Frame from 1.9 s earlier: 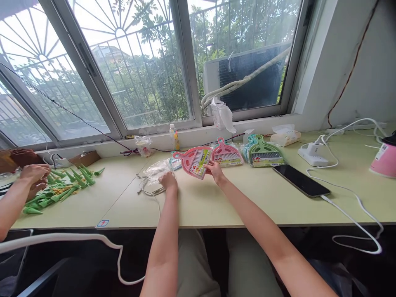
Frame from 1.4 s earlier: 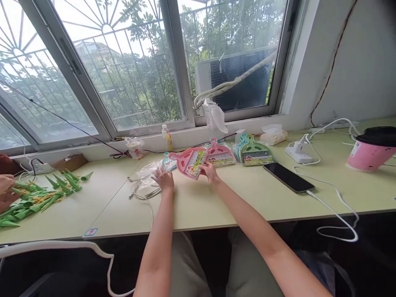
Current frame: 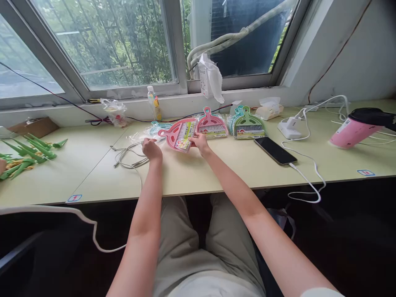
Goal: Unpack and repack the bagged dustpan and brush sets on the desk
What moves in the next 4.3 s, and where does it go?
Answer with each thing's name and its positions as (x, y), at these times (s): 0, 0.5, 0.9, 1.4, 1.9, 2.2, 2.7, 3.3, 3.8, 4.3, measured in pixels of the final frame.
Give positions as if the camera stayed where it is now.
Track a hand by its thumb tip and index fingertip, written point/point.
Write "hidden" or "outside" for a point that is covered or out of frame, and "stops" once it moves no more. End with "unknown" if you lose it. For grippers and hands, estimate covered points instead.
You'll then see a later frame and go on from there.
clear plastic bag: (141, 138) (134, 125) (145, 121) (145, 122) (161, 122) (155, 120) (155, 121) (164, 123) (169, 122) (173, 122)
left hand: (151, 145)/(157, 140) (151, 143)/(149, 129) (157, 146)/(160, 125) (147, 130)/(133, 129) (169, 134)/(168, 127) (162, 132)/(168, 129) (159, 134)/(157, 126) (172, 138)/(173, 134) (177, 139)/(179, 135) (179, 145)/(177, 136)

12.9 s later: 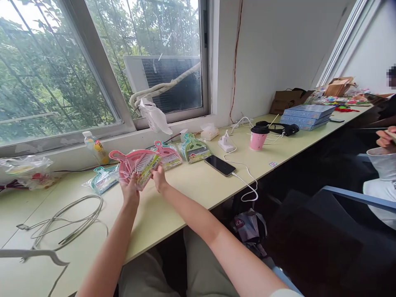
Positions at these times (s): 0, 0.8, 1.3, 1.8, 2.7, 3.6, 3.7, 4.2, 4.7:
pink dustpan and brush set: (137, 167) (141, 167) (140, 167) (137, 167) (137, 168) (133, 176) stops
clear plastic bag: (138, 168) (141, 169) (141, 168) (139, 168) (139, 170) (135, 175) stops
left hand: (137, 169)/(129, 166) (142, 174)/(133, 169) (140, 176)/(136, 171) (139, 180)/(135, 170) (139, 178)/(132, 172) (127, 187)/(126, 183) (129, 187)/(128, 184) (132, 187)/(133, 185) (131, 187)/(132, 184)

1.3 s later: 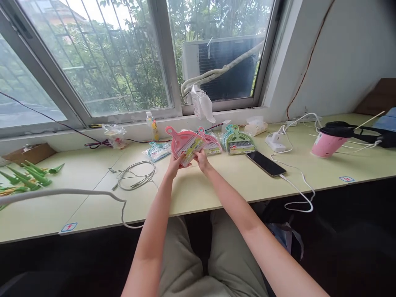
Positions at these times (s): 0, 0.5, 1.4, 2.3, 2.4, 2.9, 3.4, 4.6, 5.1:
pink dustpan and brush set: (186, 145) (183, 145) (184, 146) (181, 151) (181, 152) (181, 150) (181, 153) (185, 148) (197, 145)
clear plastic bag: (186, 147) (184, 146) (185, 147) (182, 151) (183, 152) (183, 152) (182, 154) (185, 150) (197, 147)
left hand: (186, 152)/(182, 148) (185, 155)/(182, 147) (186, 154)/(179, 148) (174, 159)/(173, 157) (175, 160)/(174, 157) (178, 160)/(178, 159) (177, 160)/(177, 159) (172, 154)/(179, 152) (191, 154)/(189, 155)
right hand: (192, 151)/(195, 147) (192, 150)/(194, 148) (190, 151)/(193, 149) (192, 147)/(193, 148) (192, 147)/(192, 148) (193, 147)/(194, 148) (194, 146)/(194, 149) (195, 147)/(196, 143) (208, 148)/(208, 148)

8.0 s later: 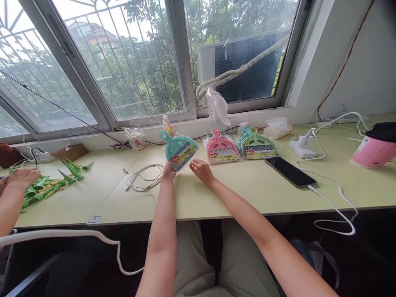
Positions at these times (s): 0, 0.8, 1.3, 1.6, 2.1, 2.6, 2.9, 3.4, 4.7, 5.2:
teal dustpan: (179, 150) (184, 150) (185, 151) (186, 151) (190, 152) (187, 155) (185, 156) (184, 159) (191, 156) (186, 157)
teal hand brush: (181, 152) (186, 153) (186, 153) (187, 154) (191, 154) (188, 157) (186, 158) (185, 160) (192, 157) (187, 159)
clear plastic bag: (181, 152) (186, 153) (186, 153) (187, 153) (190, 154) (187, 159) (182, 151) (171, 148) hidden (157, 160)
yellow-green printed label card: (184, 156) (188, 158) (188, 159) (189, 159) (194, 160) (193, 161) (191, 161) (190, 162) (197, 157) (209, 167)
left hand: (175, 156)/(176, 153) (183, 159)/(179, 151) (182, 158)/(180, 153) (180, 157)/(180, 153) (177, 153)/(182, 151) (170, 157)/(173, 152) (166, 156)/(168, 152) (165, 157)/(167, 155) unknown
right hand: (192, 166)/(190, 170) (192, 162)/(195, 164) (197, 163)/(197, 163) (195, 163)/(198, 162) (200, 156)/(207, 157) (196, 157)/(200, 156) (195, 158)/(197, 156) (192, 157)/(196, 157) (201, 155)/(203, 153) (211, 162)/(212, 161)

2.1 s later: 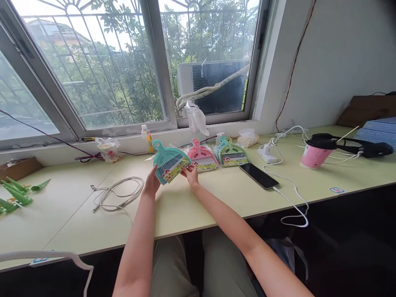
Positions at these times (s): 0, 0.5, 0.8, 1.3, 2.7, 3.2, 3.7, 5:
teal dustpan: (170, 163) (167, 166) (165, 167) (164, 170) (171, 166) (167, 168) (162, 169) hidden
teal hand brush: (171, 164) (169, 168) (166, 168) (165, 171) (172, 167) (168, 170) (164, 170) (217, 201)
clear plastic bag: (171, 164) (168, 169) (162, 162) (151, 159) hidden (135, 173) stops
yellow-green printed label card: (175, 170) (174, 172) (172, 172) (171, 173) (178, 168) (189, 177) hidden hidden
left hand: (157, 164)/(163, 162) (149, 168)/(152, 164) (145, 168)/(147, 163) (143, 169)/(146, 166) unknown
right hand: (180, 166)/(188, 166) (177, 167)/(180, 166) (175, 168)/(178, 166) (172, 168)/(176, 167) (182, 165)/(183, 163) (191, 171)/(193, 171) (215, 169)/(215, 159) (205, 189)/(211, 188)

